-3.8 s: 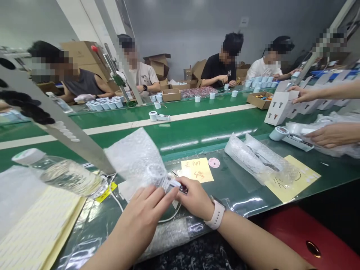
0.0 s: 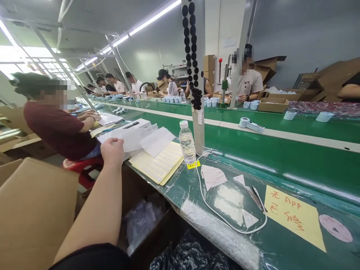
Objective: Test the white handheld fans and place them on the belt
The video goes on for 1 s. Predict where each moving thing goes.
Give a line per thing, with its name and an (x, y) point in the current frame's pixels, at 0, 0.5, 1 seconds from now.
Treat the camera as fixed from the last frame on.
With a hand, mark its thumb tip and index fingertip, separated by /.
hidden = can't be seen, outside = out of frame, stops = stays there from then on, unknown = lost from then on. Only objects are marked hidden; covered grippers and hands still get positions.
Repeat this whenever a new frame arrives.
white handheld fan: hidden outside (248, 204)
bubble wrap bag: (168, 163) (226, 199) (210, 190)

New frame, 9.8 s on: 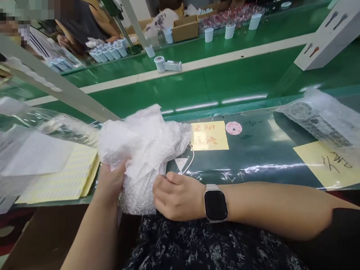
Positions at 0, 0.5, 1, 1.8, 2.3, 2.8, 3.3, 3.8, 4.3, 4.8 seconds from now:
bunch of bubble wrap bags: (143, 154) (143, 153) (142, 152) (147, 164) (142, 163) (148, 164) (136, 170) stops
small stack of bubble wrap bags: hidden hidden hidden hidden hidden hidden hidden (83, 145) (168, 211) (204, 219)
right hand: (155, 196)/(160, 194) (156, 199)/(162, 200) (156, 197)/(162, 199) (186, 130)/(186, 128) (181, 143)/(188, 145) (183, 146)/(184, 143) (167, 154)/(168, 152) (176, 162)/(175, 156) (165, 225)/(171, 160) (214, 222)/(214, 166)

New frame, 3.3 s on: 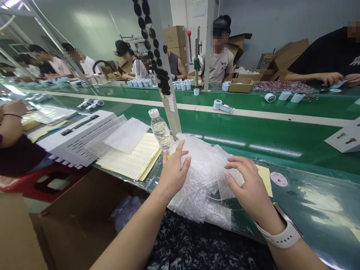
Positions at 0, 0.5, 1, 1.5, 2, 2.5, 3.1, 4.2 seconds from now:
small stack of bubble wrap bags: hidden (192, 146) (240, 213) (259, 239) (323, 253) (281, 221) (200, 213) (247, 159)
left hand: (189, 157)/(184, 140) (187, 157)/(188, 156) (209, 244)/(247, 252) (183, 224)/(192, 206) (332, 266)/(296, 240) (294, 223)/(256, 204) (209, 210)/(197, 190) (169, 173)/(149, 150)
right hand: (227, 172)/(226, 171) (242, 181)/(238, 177) (241, 220)/(243, 178) (271, 245)/(276, 197) (313, 259)/(329, 216) (281, 228)/(268, 220) (222, 198)/(222, 184) (257, 157)/(252, 157)

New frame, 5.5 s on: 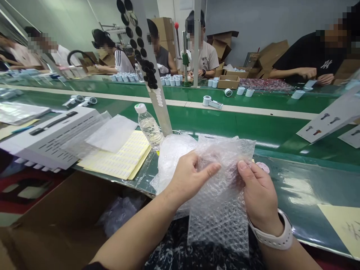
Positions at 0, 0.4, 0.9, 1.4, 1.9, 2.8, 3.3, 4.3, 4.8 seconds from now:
bunch of bubble wrap bags: (173, 159) (173, 159) (190, 170) (190, 158) (190, 158) (190, 158) (190, 158) (190, 158) (180, 178)
small stack of bubble wrap bags: (220, 195) (151, 145) (92, 197) (190, 238) (203, 237) (224, 209) (233, 197) (159, 188) hidden
left hand: (220, 162)/(209, 167) (124, 127)/(119, 118) (105, 142)/(115, 153) (213, 203)/(221, 182) (216, 195)/(224, 178) unknown
right hand: (240, 161)/(231, 169) (192, 205)/(189, 188) (221, 179)/(219, 182) (227, 173)/(223, 173) (220, 193)/(218, 177) (230, 188)/(229, 178) (231, 165)/(227, 164) (192, 179)/(196, 196) (213, 158)/(202, 156)

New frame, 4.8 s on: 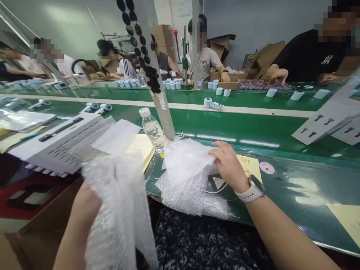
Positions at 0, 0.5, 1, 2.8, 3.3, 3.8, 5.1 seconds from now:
bunch of bubble wrap bags: (186, 178) (183, 164) stops
small stack of bubble wrap bags: hidden hidden hidden (211, 195) (208, 198) (217, 200) (229, 193)
right hand: (217, 158)/(206, 156) (238, 149)/(233, 149) (235, 156)/(232, 155) (226, 158)/(227, 167) (234, 163)/(237, 176) (234, 158)/(238, 160) (267, 145)/(264, 141)

